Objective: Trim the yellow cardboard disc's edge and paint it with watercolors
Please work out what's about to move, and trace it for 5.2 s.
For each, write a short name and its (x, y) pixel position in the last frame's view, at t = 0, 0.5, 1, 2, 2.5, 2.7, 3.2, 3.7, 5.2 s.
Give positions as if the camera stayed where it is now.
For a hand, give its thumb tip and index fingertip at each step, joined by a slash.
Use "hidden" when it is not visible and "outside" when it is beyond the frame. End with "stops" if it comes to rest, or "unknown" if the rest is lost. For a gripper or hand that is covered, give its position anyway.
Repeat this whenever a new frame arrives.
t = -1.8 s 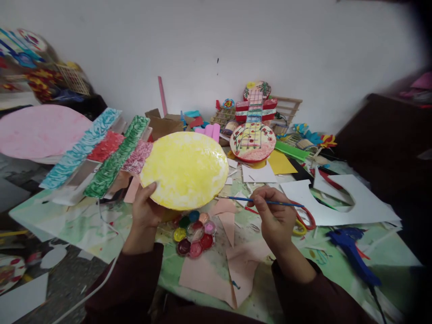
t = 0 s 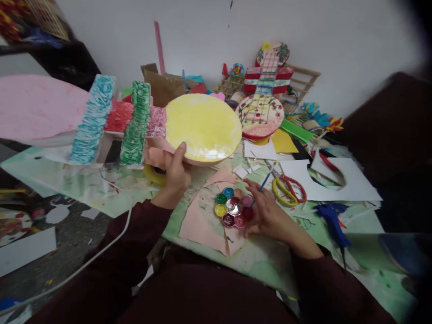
painted cardboard guitar with yellow disc: (137, 121) (183, 127) (214, 130) (220, 132) (222, 132) (222, 133) (221, 135) (225, 133) (229, 135)
thin blue paintbrush: (263, 184) (263, 228) (255, 222) (256, 217) (255, 216) (253, 217) (316, 208) (338, 215) (330, 213)
right hand: (241, 230)/(244, 188) (260, 227)/(245, 220) (251, 218)/(239, 220) (252, 212)/(242, 216) (249, 212)/(240, 220) (247, 213)/(235, 216) (315, 211)/(310, 206) (337, 210)/(329, 211) (322, 204)/(319, 208)

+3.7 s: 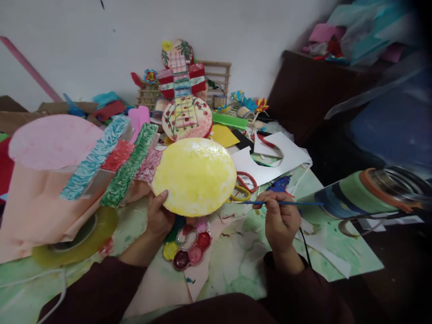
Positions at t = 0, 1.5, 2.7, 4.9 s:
thin blue paintbrush: (271, 203) (266, 203) (271, 202) (240, 227)
right hand: (269, 199)/(264, 203) (258, 197)/(256, 202) (259, 199)/(256, 203) (229, 229)/(227, 235)

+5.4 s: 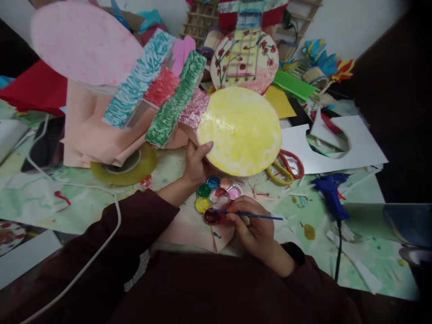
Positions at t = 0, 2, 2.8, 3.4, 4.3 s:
painted cardboard guitar with yellow disc: (178, 99) (187, 100) (196, 102) (202, 102) (204, 104)
thin blue paintbrush: (245, 214) (328, 201) (356, 208) (357, 207) (365, 208)
left hand: (213, 142)/(204, 122) (212, 142)/(211, 126) (210, 143)/(214, 123) (211, 143)/(218, 129) (209, 143)/(216, 132)
right hand: (231, 214)/(229, 218) (316, 192)/(307, 194) (358, 202)/(345, 202) (365, 203)/(350, 202) (372, 205)/(357, 203)

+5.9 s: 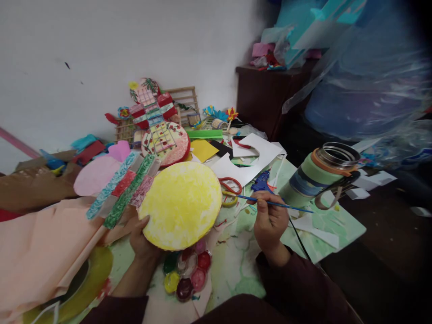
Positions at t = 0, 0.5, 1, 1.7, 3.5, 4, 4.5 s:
thin blue paintbrush: (266, 202) (263, 203) (262, 214) (261, 218) (215, 205) stops
black smartphone: (222, 148) (222, 148) (222, 148) (222, 148) (222, 148) (217, 145) (212, 128)
left hand: (150, 213)/(155, 203) (149, 214)/(154, 199) (149, 213)/(154, 200) (148, 214)/(154, 200) (139, 213)/(144, 222) (144, 208)/(146, 219) (139, 207)/(145, 213)
right hand: (259, 198)/(256, 202) (256, 201)/(253, 206) (251, 209)/(248, 212) (251, 211)/(245, 213) unknown

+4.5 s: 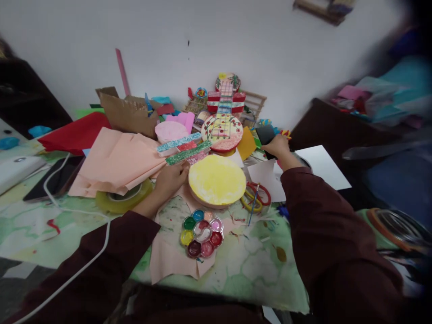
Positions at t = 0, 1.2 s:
painted cardboard guitar with yellow disc: (190, 153) (184, 166)
black smartphone: (267, 139) (206, 164)
left hand: (188, 168)/(186, 175) (206, 175)/(206, 166)
right hand: (260, 148)/(275, 138) (191, 172)/(205, 164)

